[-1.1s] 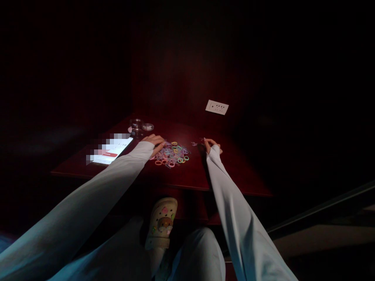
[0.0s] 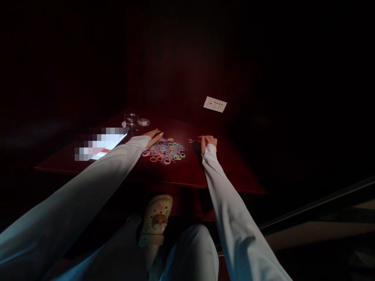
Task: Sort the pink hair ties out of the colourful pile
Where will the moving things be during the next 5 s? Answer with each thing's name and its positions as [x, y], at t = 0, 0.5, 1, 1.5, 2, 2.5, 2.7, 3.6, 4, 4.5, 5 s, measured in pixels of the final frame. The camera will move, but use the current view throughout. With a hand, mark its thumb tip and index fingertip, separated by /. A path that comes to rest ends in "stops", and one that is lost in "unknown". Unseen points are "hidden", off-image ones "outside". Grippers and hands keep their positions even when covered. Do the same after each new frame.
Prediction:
pink hair tie: hidden hidden hidden hidden hidden hidden hidden hidden hidden [167, 140] [187, 134]
left hand: [162, 134]/[160, 131] [164, 136]/[166, 136] [154, 126]/[160, 130] [155, 131]/[159, 136] [156, 132]/[159, 138] [158, 133]/[159, 139] [158, 134]/[159, 139] [163, 142]/[164, 141] [162, 140]/[163, 141] [162, 139]/[162, 141] [161, 137]/[162, 140]
right hand: [202, 137]/[197, 138] [174, 138]/[173, 139] [181, 133]/[175, 139] [178, 137]/[172, 142] [177, 138]/[171, 143] [175, 143]/[174, 143] [174, 143]/[173, 144] [168, 139]/[167, 141] [169, 138]/[167, 141] [166, 141]/[166, 142] [190, 135]/[189, 137]

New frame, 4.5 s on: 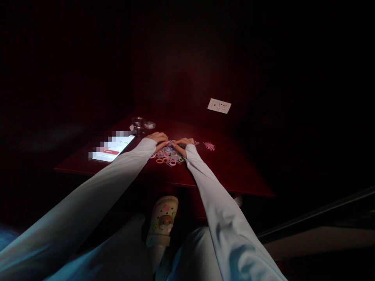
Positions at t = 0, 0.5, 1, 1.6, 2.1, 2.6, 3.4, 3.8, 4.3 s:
pink hair tie: [172, 143] [191, 137] [212, 142] hidden hidden hidden hidden hidden hidden
right hand: [171, 144]/[171, 144] [194, 137]/[193, 139] [214, 143]/[214, 144] [202, 136]/[196, 139] [181, 141]/[176, 149] [176, 141]/[177, 144] [174, 145]/[174, 146] [174, 142]/[175, 144] [172, 138]/[174, 142]

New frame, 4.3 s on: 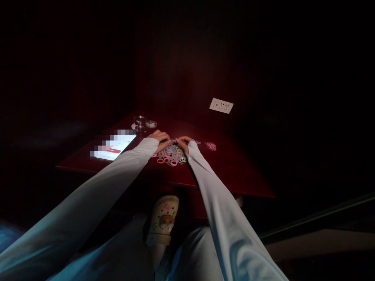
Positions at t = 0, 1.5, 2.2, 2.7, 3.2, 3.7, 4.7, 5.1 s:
pink hair tie: [175, 140] [171, 141] [171, 141] [175, 138] [175, 140] [173, 141] [217, 142] [213, 142]
right hand: [174, 138]/[176, 142] [169, 141]/[171, 140] [169, 141]/[170, 140] [175, 135]/[174, 138] [176, 136]/[174, 140] [173, 139]/[173, 141] [219, 139]/[218, 142] [214, 140]/[215, 143]

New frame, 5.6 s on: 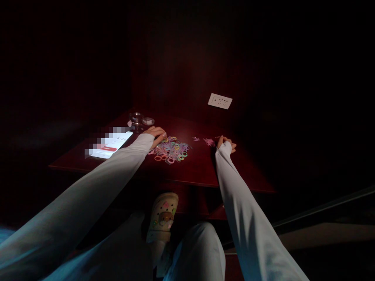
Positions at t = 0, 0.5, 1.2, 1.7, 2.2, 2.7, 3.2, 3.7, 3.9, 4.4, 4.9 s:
left hand: [164, 133]/[166, 139] [159, 127]/[157, 133] [162, 127]/[155, 142] [165, 128]/[157, 142] [165, 131]/[157, 141] [159, 126]/[164, 131] [164, 133]/[168, 139] [167, 136]/[168, 142] [167, 136]/[167, 143] [168, 138]/[171, 140] [168, 140]/[169, 142]

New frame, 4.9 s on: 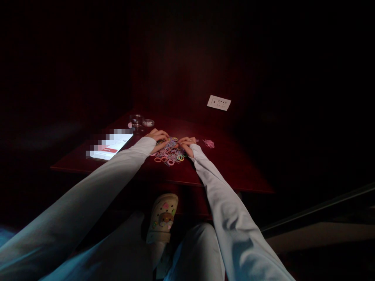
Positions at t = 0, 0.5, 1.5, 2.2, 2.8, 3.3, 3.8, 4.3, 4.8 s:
left hand: [167, 141]/[168, 143] [166, 145]/[168, 141] [167, 145]/[166, 144] [168, 147]/[168, 140] [167, 147]/[167, 144] [167, 142]/[166, 144] [167, 139]/[167, 141] [163, 138]/[164, 138] [164, 136]/[165, 136]
right hand: [178, 142]/[173, 146] [178, 143]/[172, 144] [175, 146]/[177, 147] [173, 150]/[173, 145] [175, 142]/[178, 145] [177, 139]/[177, 144] [178, 136]/[176, 144] [188, 134]/[186, 143] [194, 129]/[187, 134]

